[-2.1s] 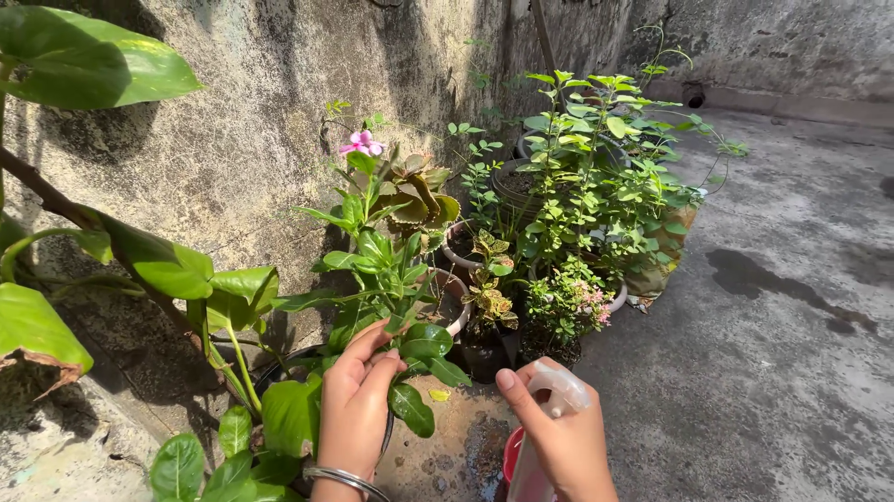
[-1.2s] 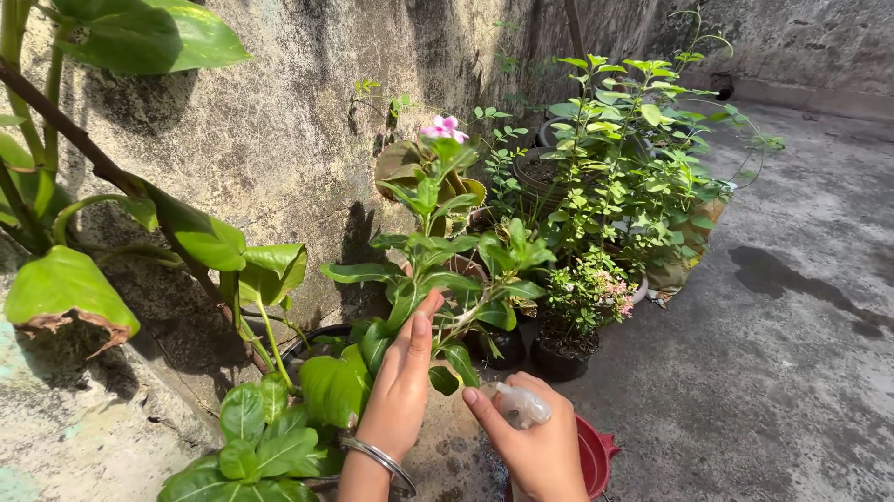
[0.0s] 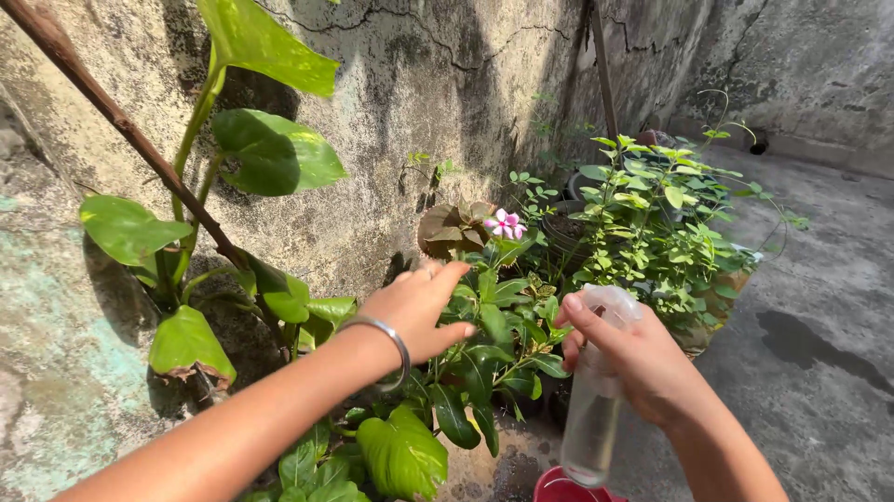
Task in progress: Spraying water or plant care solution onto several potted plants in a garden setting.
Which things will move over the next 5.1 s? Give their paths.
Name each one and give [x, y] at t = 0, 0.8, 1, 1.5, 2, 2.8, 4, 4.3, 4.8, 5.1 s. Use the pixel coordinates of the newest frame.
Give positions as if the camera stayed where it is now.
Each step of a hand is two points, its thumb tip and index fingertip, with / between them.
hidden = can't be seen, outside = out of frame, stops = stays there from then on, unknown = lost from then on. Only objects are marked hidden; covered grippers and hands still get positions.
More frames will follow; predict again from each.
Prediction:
clear plastic spray bottle: [596, 388] [620, 350] [600, 342] [561, 322] [537, 316] [578, 378] [428, 371] [437, 412] [441, 401] [441, 397]
left hand: [470, 332]/[461, 267] [427, 355]/[420, 321] [438, 341]/[422, 312] [442, 330]/[425, 307] [438, 349]/[417, 330] [444, 379]/[440, 362] [429, 449]/[432, 404] [405, 469]/[409, 426] [292, 375]/[284, 343] [264, 383]/[261, 348]
right hand: [571, 305]/[563, 324] [571, 265]/[571, 300] [558, 263]/[572, 303] [510, 257]/[515, 280] [490, 256]/[497, 279] [504, 322]/[516, 338] [429, 304]/[408, 290] [450, 323]/[417, 328] [425, 307]/[399, 326] [425, 304]/[403, 334]

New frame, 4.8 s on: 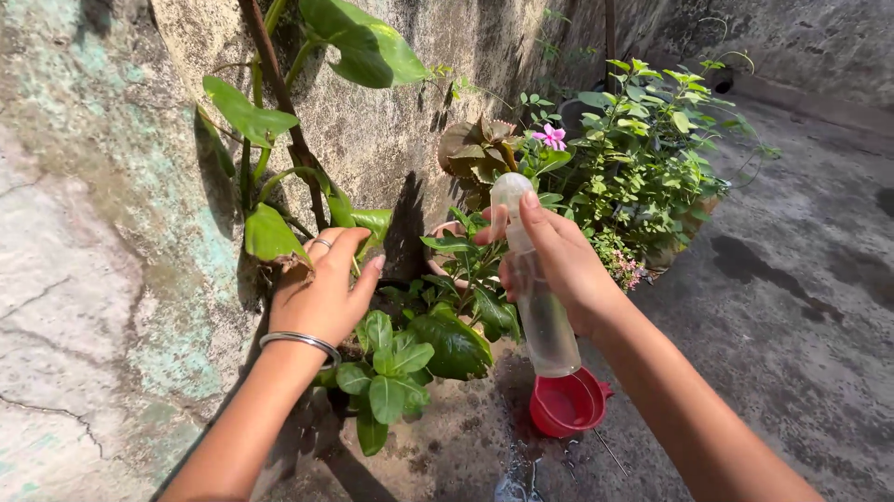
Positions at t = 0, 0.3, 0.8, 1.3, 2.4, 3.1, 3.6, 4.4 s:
clear plastic spray bottle: [535, 278] [533, 276] [574, 240] [589, 244] [561, 268] [471, 300] [466, 314] [451, 332]
left hand: [379, 263]/[363, 236] [355, 270]/[342, 240] [372, 263]/[359, 232] [416, 260]/[401, 231] [396, 261]/[385, 235] [363, 282]/[348, 262] [362, 288]/[350, 277] [352, 283]/[339, 270]
right hand: [529, 194]/[485, 217] [527, 192]/[487, 225] [572, 143]/[534, 198] [582, 149]/[539, 179] [530, 164]/[500, 226] [430, 220]/[419, 265] [431, 239]/[422, 282] [417, 258]/[406, 297]

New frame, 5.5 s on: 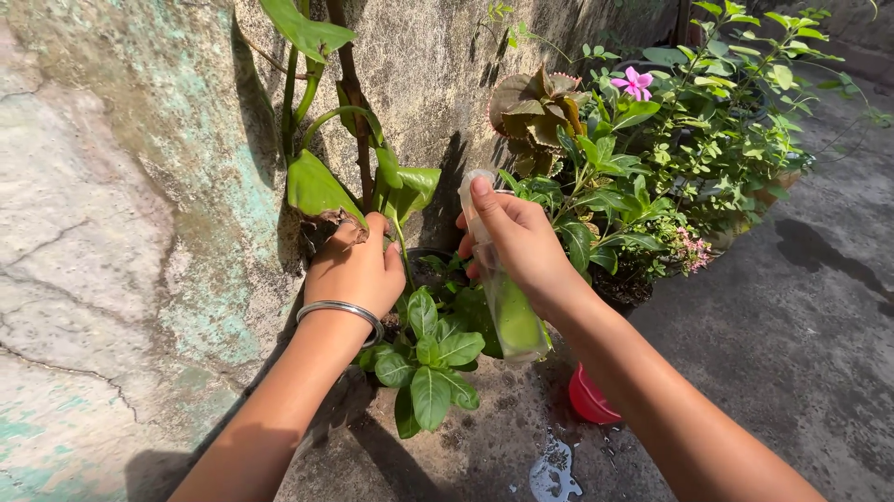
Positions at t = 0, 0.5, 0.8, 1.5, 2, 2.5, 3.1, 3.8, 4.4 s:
clear plastic spray bottle: [500, 265] [521, 270] [535, 282] [565, 282] [528, 290] [504, 276] [498, 272] [498, 254] [490, 247]
left hand: [391, 248]/[380, 231] [393, 248]/[380, 226] [394, 246]/[378, 226] [397, 249]/[380, 232] [394, 252]/[380, 231] [386, 250]/[375, 230] [384, 251]/[371, 224] [376, 249]/[363, 216] [362, 236]/[350, 240]
right hand: [481, 182]/[462, 229] [498, 190]/[471, 220] [511, 202]/[487, 243] [522, 198]/[519, 250] [486, 200]/[470, 251] [468, 195]/[462, 239] [456, 201]/[458, 237] [466, 184]/[451, 199] [467, 170]/[441, 181]

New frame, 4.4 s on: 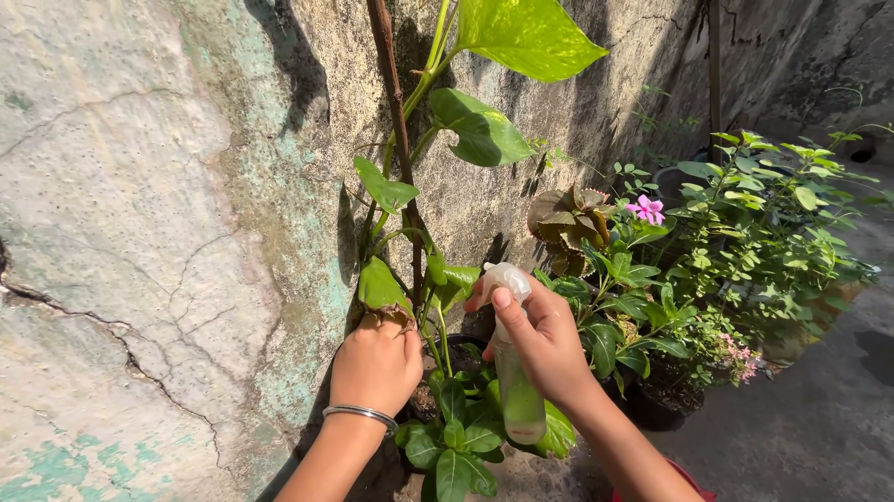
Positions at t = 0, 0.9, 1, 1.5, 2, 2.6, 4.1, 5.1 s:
clear plastic spray bottle: [515, 354] [524, 333] [523, 341] [501, 336] [508, 320] [544, 296] [546, 313] [560, 318]
left hand: [411, 332]/[400, 334] [368, 317]/[352, 312] [361, 318]/[349, 307] [365, 321]/[347, 287] [374, 308]/[345, 259] [401, 304]/[382, 262] [442, 312]/[419, 257] [435, 313]/[434, 258]
right hand: [497, 291]/[477, 296] [511, 262]/[483, 258] [506, 273]/[476, 278] [495, 276]/[468, 286] [507, 265]/[473, 236] [550, 232]/[515, 240] [530, 253]/[517, 255] [550, 229]/[524, 262]

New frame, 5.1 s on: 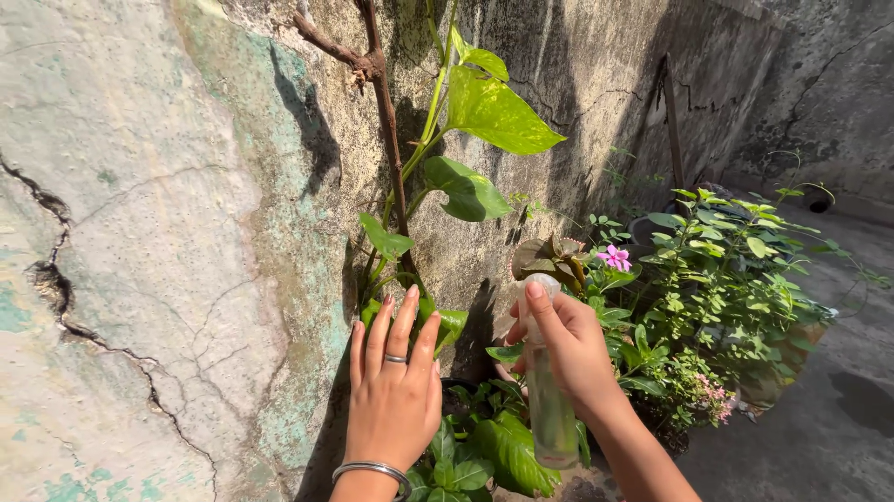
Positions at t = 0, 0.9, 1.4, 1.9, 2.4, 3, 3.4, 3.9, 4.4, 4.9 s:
clear plastic spray bottle: [548, 371] [506, 360] [490, 323] [503, 293] [526, 289] [534, 298] [532, 312] [493, 326] [499, 301] [545, 300]
left hand: [434, 365]/[433, 314] [421, 364]/[413, 291] [399, 299]/[398, 258] [407, 298]/[403, 255] [402, 308]/[402, 269] [405, 283]/[407, 252] [365, 253]/[361, 238] [345, 265]/[337, 245] [368, 267]/[358, 228] [397, 265]/[385, 215]
right hand: [536, 290]/[515, 318] [501, 296]/[481, 288] [490, 261]/[473, 270] [504, 232]/[482, 240] [509, 228]/[493, 235] [527, 224]/[502, 236] [537, 225]/[495, 245] [484, 226]/[438, 230] [494, 206]/[467, 224] [544, 203]/[517, 214]

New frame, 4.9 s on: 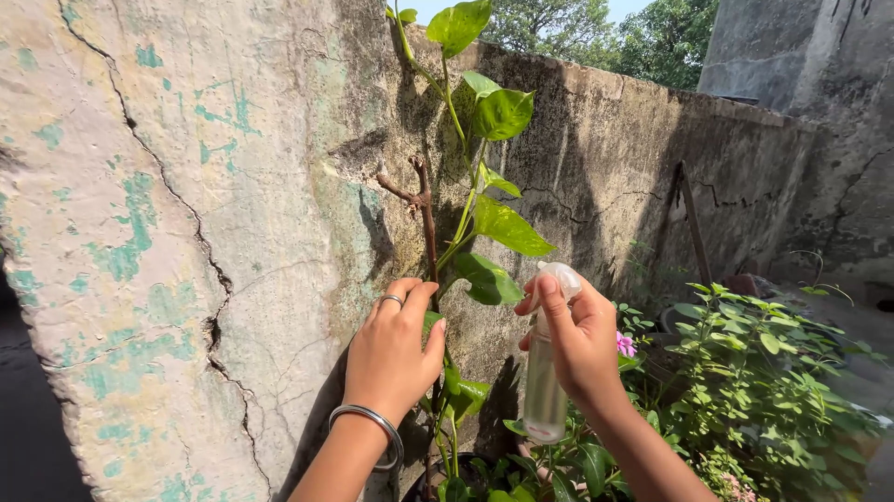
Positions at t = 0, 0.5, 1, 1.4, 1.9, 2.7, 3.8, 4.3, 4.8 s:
clear plastic spray bottle: [549, 354] [556, 358] [539, 361] [530, 330] [560, 318] [577, 285] [584, 279] [580, 310] [576, 304]
left hand: [439, 324]/[431, 287] [458, 328]/[453, 293] [454, 323]/[445, 277] [459, 310]/[451, 255] [466, 305]/[459, 251] [478, 297]/[469, 247] [481, 289]/[465, 240] [481, 291]/[466, 240] [479, 282]/[465, 230]
right hand: [545, 281]/[528, 288] [559, 281]/[532, 299] [544, 287]/[522, 304] [532, 265]/[516, 268] [534, 258]/[530, 264] [570, 226]/[561, 226] [577, 200]/[559, 225] [563, 229]/[544, 236] [565, 240]/[554, 240]

